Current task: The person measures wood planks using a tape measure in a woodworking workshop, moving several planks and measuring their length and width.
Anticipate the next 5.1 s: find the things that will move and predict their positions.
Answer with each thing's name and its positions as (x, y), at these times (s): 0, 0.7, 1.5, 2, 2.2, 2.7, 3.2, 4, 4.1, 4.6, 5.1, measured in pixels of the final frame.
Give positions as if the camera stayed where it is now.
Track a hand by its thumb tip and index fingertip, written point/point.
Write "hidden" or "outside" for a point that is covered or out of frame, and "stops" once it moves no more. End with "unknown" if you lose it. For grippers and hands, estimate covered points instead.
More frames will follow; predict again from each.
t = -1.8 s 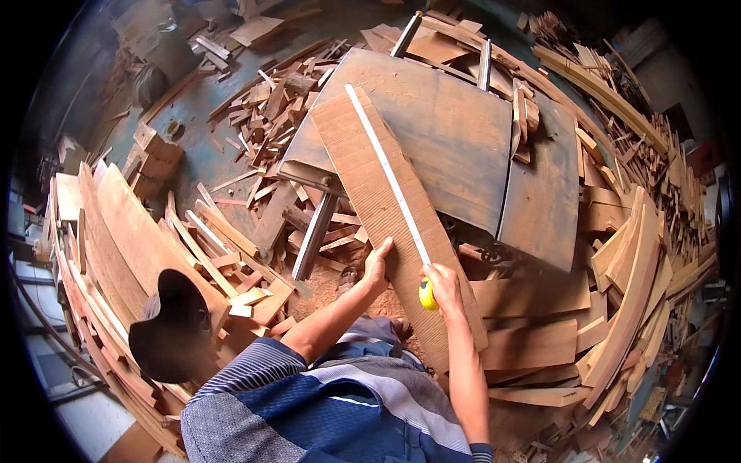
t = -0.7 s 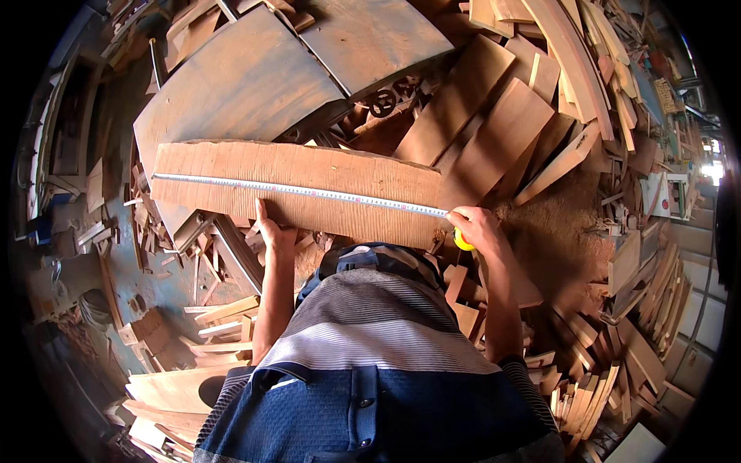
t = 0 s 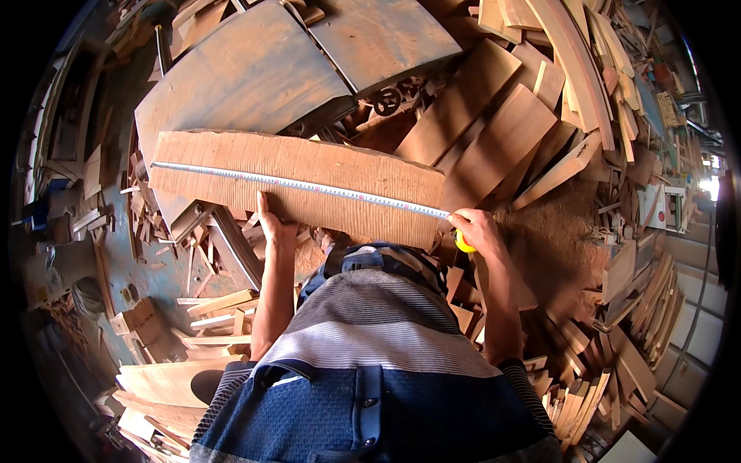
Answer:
wide rough-sawn wooden plank: (299, 184) (304, 173) (294, 162) stops
yellow tape measure: (464, 241) (430, 260) (419, 246) (412, 249) (410, 247) (386, 249) (416, 257) (403, 266) (403, 265) (439, 258) (393, 267)
left hand: (258, 190)/(270, 184) (266, 186)/(281, 175) (292, 176)/(307, 173) (302, 178)/(314, 174) (306, 181)/(318, 182) (367, 212)/(376, 215) (345, 195)/(343, 197) (386, 256)/(393, 246) (384, 261)/(388, 253) (289, 199)/(294, 200) (272, 188)/(276, 190)
right hand: (451, 217)/(453, 218) (407, 237)/(405, 238) (418, 214)/(410, 221) (408, 218)/(402, 225) (403, 217)/(399, 224) (370, 226)/(379, 226) (402, 239)/(408, 230) (373, 240)/(373, 227) (372, 245)/(370, 232) (435, 234)/(430, 240) (399, 246)/(396, 252)

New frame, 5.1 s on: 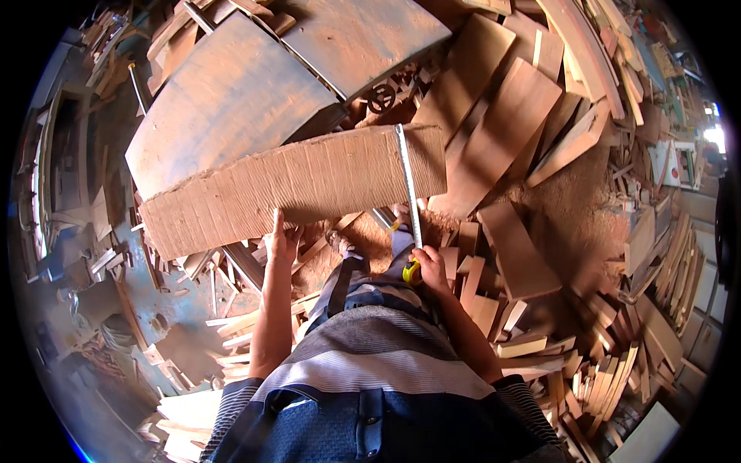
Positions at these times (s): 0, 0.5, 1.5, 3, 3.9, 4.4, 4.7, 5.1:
wide rough-sawn wooden plank: (295, 184) (301, 182) (258, 170) (271, 138) (276, 162) (276, 160) (273, 158) (261, 168)
yellow tape measure: (412, 271) (397, 267) (499, 205) (468, 198) (440, 234) (442, 229) (444, 230) (448, 226)
left hand: (277, 211)/(282, 211) (277, 209)/(283, 210) (249, 178)/(254, 178) (306, 193)/(326, 184) (341, 207)/(347, 196) (305, 191)/(308, 190) (307, 192)/(310, 187) (340, 202)/(349, 192)
right hand: (415, 250)/(413, 255) (402, 247)/(402, 249) (503, 177)/(491, 174) (443, 164)/(453, 170) (425, 200)/(429, 210) (426, 198)/(427, 208) (430, 198)/(434, 212) (444, 189)/(436, 196)

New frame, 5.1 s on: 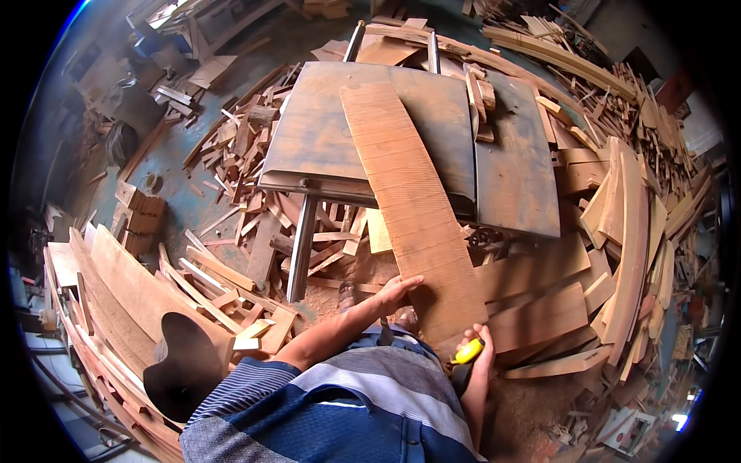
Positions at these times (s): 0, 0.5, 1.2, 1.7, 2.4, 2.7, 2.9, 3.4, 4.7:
wide rough-sawn wooden plank: (415, 208) (413, 194) (412, 198) (412, 198) (412, 198) (412, 198) (412, 198) (412, 198) (399, 183)
yellow tape measure: (469, 351) (426, 318) (407, 322) (371, 314) (346, 292) (346, 291) (346, 291) (351, 291) (444, 354)
left hand: (421, 277)/(426, 276) (410, 280)/(412, 285) (417, 300)/(425, 309) (389, 315)/(390, 298) (366, 277)/(359, 283) (366, 276)/(360, 282) (365, 277)/(360, 282) (371, 274)/(366, 279) (384, 248)/(376, 250)
right hand: (488, 326)/(478, 327) (434, 290)/(427, 288) (422, 304)/(420, 297) (441, 290)/(442, 283) (457, 241)/(461, 236) (457, 240)/(462, 235) (458, 240)/(461, 234) (462, 240)/(465, 236) (458, 335)/(448, 339)

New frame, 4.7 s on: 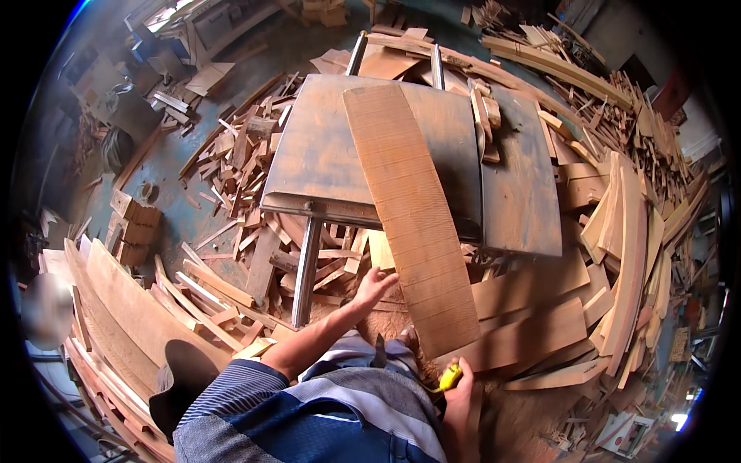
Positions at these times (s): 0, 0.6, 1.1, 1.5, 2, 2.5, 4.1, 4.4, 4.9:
wide rough-sawn wooden plank: (415, 212) (429, 225) (434, 239) (358, 266) (340, 314) (330, 326) (309, 361) (343, 351) (347, 345)
yellow tape measure: (450, 376) (463, 364) (519, 356) (506, 340) (514, 314) (481, 321) (427, 361) (483, 332) (501, 307)
left hand: (395, 273)/(386, 274) (417, 237)/(412, 230) (447, 253)/(436, 257) (384, 286)/(364, 281) (322, 319)/(328, 319) (303, 329)/(308, 323) (292, 366)/(295, 361) (334, 348)/(337, 347) (341, 350)/(343, 345)
right hand: (464, 357)/(455, 361) (469, 342)/(463, 345) (517, 330)/(501, 331) (493, 319)/(478, 323) (499, 287)/(478, 289) (459, 296)/(447, 293) (408, 343)/(411, 349) (460, 314)/(453, 319) (478, 292)/(468, 296)

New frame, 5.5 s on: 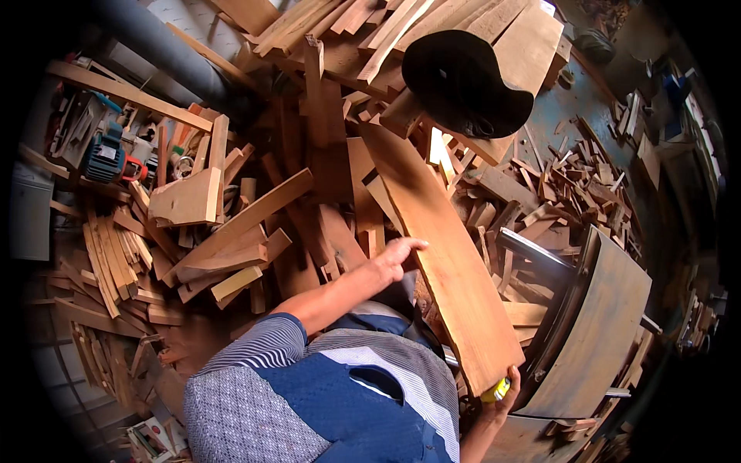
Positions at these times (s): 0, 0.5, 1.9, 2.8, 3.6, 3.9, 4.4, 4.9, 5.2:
wide rough-sawn wooden plank: (446, 252) (390, 184) hidden hidden hidden hidden hidden hidden hidden
yellow tape measure: (497, 390) (453, 276) (448, 316) (434, 373) (424, 367) (407, 375) (379, 398) (349, 417) (356, 435)
left hand: (426, 245)/(430, 242) (355, 164)/(362, 166) (458, 316)/(454, 319) (443, 372)/(442, 368) (438, 373)/(433, 366) (419, 388)/(416, 378) (386, 406)/(382, 398) (358, 420)/(361, 414) (361, 439)/(364, 433)
right hand: (514, 367)/(504, 354) (456, 247)/(452, 252) (440, 309)/(459, 316) (438, 369)/(435, 376) (432, 380)/(430, 375) (404, 392)/(407, 381) (387, 394)/(382, 410) (356, 421)/(356, 423) (365, 442)/(361, 437)

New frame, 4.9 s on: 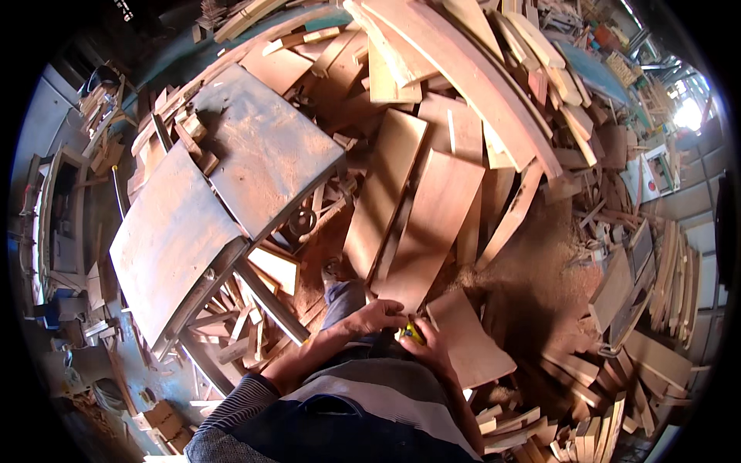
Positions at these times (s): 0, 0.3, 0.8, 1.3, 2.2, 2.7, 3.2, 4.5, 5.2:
yellow tape measure: (412, 333) (415, 306) (414, 300) (423, 338) (403, 262) (394, 256) (387, 278) (374, 288) hidden
left hand: (405, 322)/(402, 320) (413, 295)/(411, 288) (384, 203)/(383, 200) (412, 205)/(406, 201) (399, 117)/(396, 119) (388, 138)/(385, 141) (418, 101)/(413, 104) (438, 69)/(441, 74) outside
right hand: (403, 339)/(411, 317) (404, 311)/(413, 291) (403, 300)/(416, 284) (422, 332)/(421, 325) (403, 249)/(402, 257) (395, 242)/(399, 247) (395, 264)/(402, 269) (384, 272)/(386, 279) (395, 272)/(397, 280)

